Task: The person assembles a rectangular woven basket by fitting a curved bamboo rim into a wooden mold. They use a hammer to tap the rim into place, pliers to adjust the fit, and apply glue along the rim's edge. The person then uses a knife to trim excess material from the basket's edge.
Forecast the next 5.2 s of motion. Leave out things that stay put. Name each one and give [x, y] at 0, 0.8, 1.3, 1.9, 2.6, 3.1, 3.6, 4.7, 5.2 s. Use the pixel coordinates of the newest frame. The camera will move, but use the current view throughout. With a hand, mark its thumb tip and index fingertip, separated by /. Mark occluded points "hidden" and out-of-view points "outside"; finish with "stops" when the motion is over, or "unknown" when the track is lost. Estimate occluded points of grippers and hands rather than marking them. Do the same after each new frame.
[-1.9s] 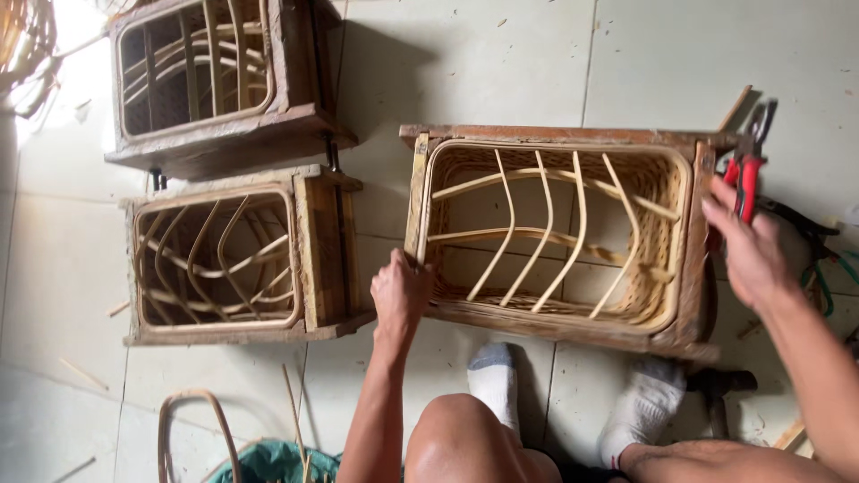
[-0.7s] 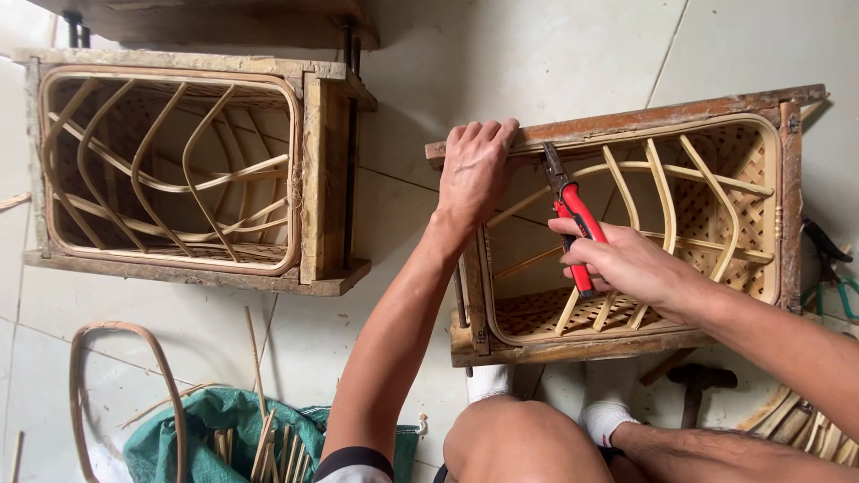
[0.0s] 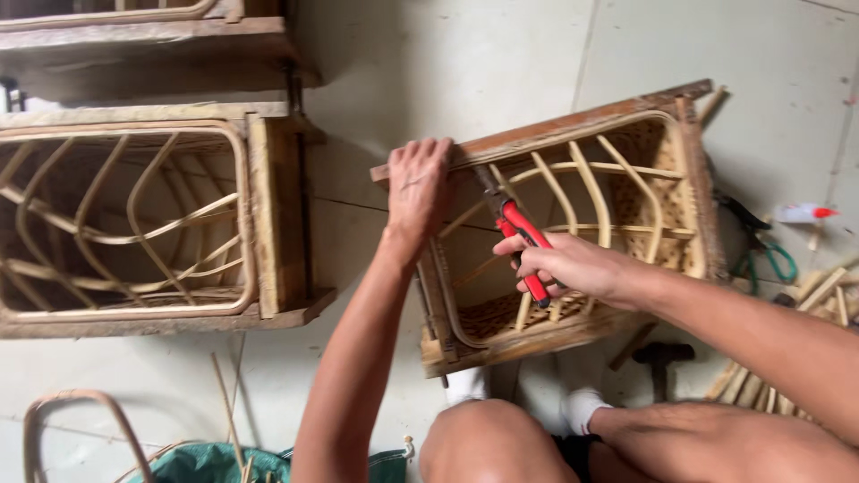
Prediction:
wooden mold with woven basket: [561, 231] [548, 233] [549, 229] [570, 218] [553, 211] [548, 222] [556, 219] [557, 222] [552, 227]
red-handled pliers: [514, 225] [580, 194] [752, 327] [688, 371] stops
dark hammer: [662, 364] [662, 364] [662, 364] [658, 359] [594, 353] [591, 260] [486, 132] [426, 275] [636, 285]
left hand: [455, 172]/[449, 146] [449, 165]/[441, 150] [464, 287]/[482, 259] [497, 411]/[514, 331] [477, 356]/[481, 322] [443, 311]/[426, 281] [408, 225]/[383, 203] [392, 325]/[400, 304] [397, 286]/[386, 266]
right hand: [527, 263]/[507, 254] [586, 229]/[564, 231] [719, 352]/[726, 363] [661, 385]/[673, 380] [636, 377]/[626, 343] [618, 300]/[606, 301] [501, 176]/[491, 170] [470, 309]/[445, 264] [656, 324]/[659, 299]

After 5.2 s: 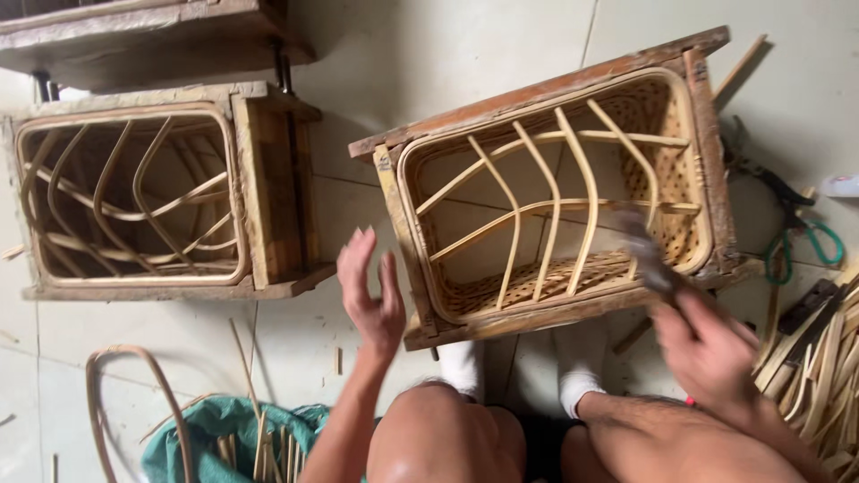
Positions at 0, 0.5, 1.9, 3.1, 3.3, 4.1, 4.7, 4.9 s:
wooden mold with woven basket: [553, 197] [536, 205] [521, 212] [533, 217] [529, 217] [537, 224] [533, 221] [534, 217]
red-handled pliers: [725, 361] [725, 361] [725, 361] [738, 385] [766, 400] [649, 133] [656, 136] [666, 143]
dark hammer: [650, 262] [721, 370] [685, 347] stops
left hand: [386, 257]/[371, 237] [489, 63]/[463, 106] [590, 106]/[596, 61] [603, 111]/[604, 70] [604, 104]/[616, 62] [594, 100]/[607, 86] [594, 102]/[610, 82] [591, 107]/[609, 76]
right hand: [664, 305]/[671, 278] [719, 400]/[713, 381] [652, 384]/[666, 370] [705, 412]/[756, 398] [758, 403]/[764, 401] [657, 176]/[639, 164] [666, 159]/[646, 187] [679, 181]/[639, 172]

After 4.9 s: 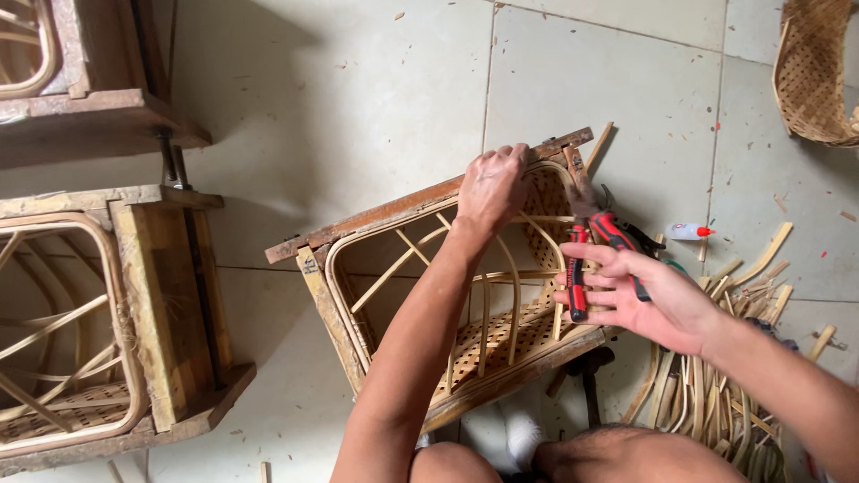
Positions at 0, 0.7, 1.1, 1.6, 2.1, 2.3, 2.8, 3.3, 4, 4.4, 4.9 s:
wooden mold with woven basket: [463, 279] [467, 282] [468, 287] [459, 278] [469, 281] [468, 281] [470, 279] [492, 276] [492, 277] [503, 280] [495, 269]
red-handled pliers: [593, 239] [555, 229] [550, 228] [603, 274] [592, 268] [588, 263] [584, 247] [703, 339] [641, 362] [567, 305] [462, 260]
left hand: [503, 181]/[516, 155] [513, 182]/[518, 163] [516, 181]/[519, 167] [513, 171]/[518, 136] [583, 188]/[553, 199] [591, 187]/[570, 194] [588, 188]/[570, 196] [513, 194]/[525, 179] [398, 382]/[371, 358] [356, 337]/[326, 310] [370, 215]/[368, 188]
right hand: [602, 266]/[563, 250] [550, 242]/[525, 231] [549, 244]/[534, 242] [609, 301]/[569, 283] [594, 293]/[555, 276] [587, 285]/[554, 268] [579, 262]/[551, 256] [691, 382]/[646, 349] [642, 382]/[594, 355] [578, 356]/[549, 329] [475, 301]/[459, 284]

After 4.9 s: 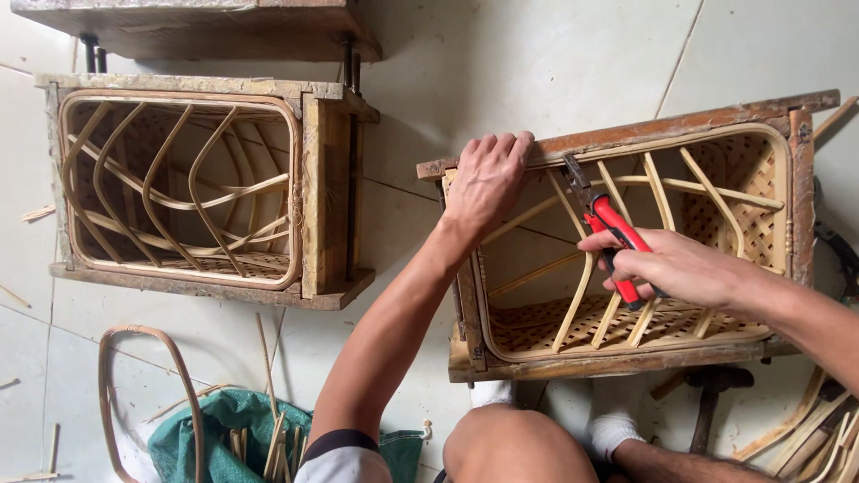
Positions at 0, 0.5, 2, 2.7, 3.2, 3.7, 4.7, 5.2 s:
red-handled pliers: [603, 221] [600, 227] [805, 440] [759, 411] stops
glue bottle with red cap: outside outside outside outside outside [826, 212] [563, 177] [581, 179]
left hand: [518, 165]/[524, 137] [525, 181]/[525, 142] [508, 359]/[506, 330] [540, 407]/[565, 354] [539, 394]/[547, 352] [494, 190]/[455, 135] [489, 187]/[413, 127] [489, 188]/[410, 129]
right hand: [605, 264]/[588, 249] [610, 272]/[603, 275] [747, 429]/[762, 422] [811, 395]/[828, 396] unknown

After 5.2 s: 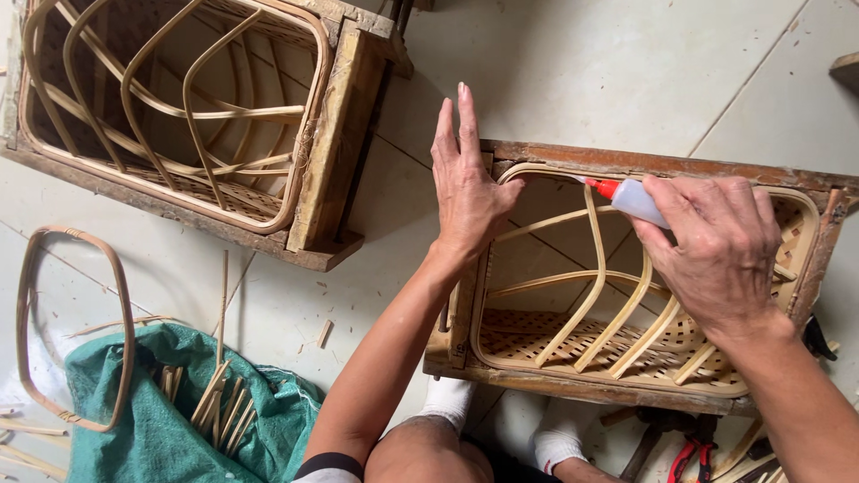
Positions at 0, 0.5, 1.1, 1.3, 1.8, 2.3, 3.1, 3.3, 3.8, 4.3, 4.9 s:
wooden mold with woven basket: [644, 276] [640, 278] [640, 278] [637, 278] [637, 275] [636, 276] [636, 273] [634, 273] [629, 269] stops
glue bottle with red cap: [634, 199] [686, 207] [724, 212] [718, 207] [762, 210] [851, 228] outside outside [843, 304] [852, 306] [837, 339]
left hand: [523, 179]/[462, 89] [516, 179]/[459, 90] [511, 180]/[468, 84] [510, 178]/[469, 81] [509, 177]/[475, 77] [513, 177]/[490, 80] stops
right hand: [640, 225]/[652, 185] [681, 230]/[698, 192] [715, 230]/[736, 197] [713, 225]/[731, 195] [748, 228]/[771, 204] [814, 241]/[845, 221] outside outside [818, 308]/[794, 306] [827, 308]/[800, 309] [810, 337]/[788, 340]

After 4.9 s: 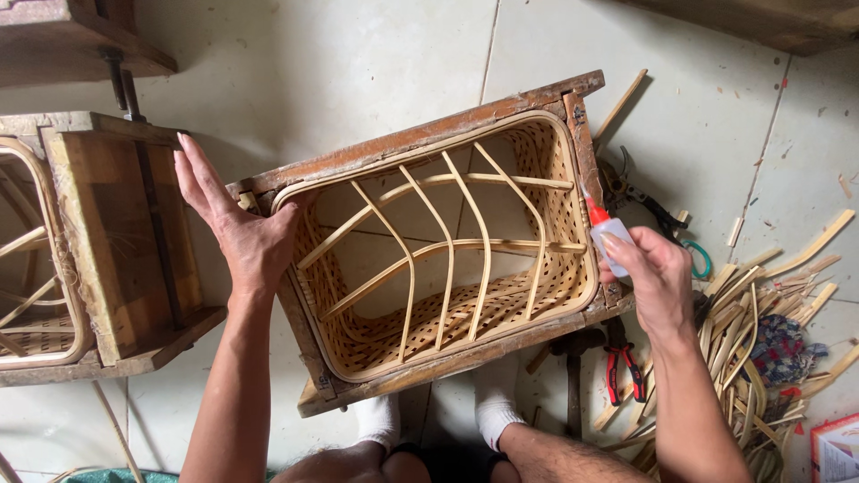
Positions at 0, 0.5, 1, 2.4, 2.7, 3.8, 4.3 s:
wooden mold with woven basket: [439, 244] [438, 244] [437, 240] [433, 223] [431, 221] [438, 208] [447, 207]
glue bottle with red cap: [609, 240] [606, 252] [609, 263] [631, 361] [601, 347] [556, 344] [519, 351]
left hand: [287, 208]/[185, 139] [290, 206]/[181, 137] [288, 201]/[180, 138] [290, 159]/[157, 91] [288, 197]/[190, 150] [289, 357]/[242, 319] [293, 356]/[242, 318]
right hand: [612, 239]/[605, 246] [611, 251]/[605, 259] [612, 267]/[605, 273] [616, 374]/[640, 342] [605, 359]/[614, 331] [569, 358]/[566, 331] [533, 366]/[528, 336]

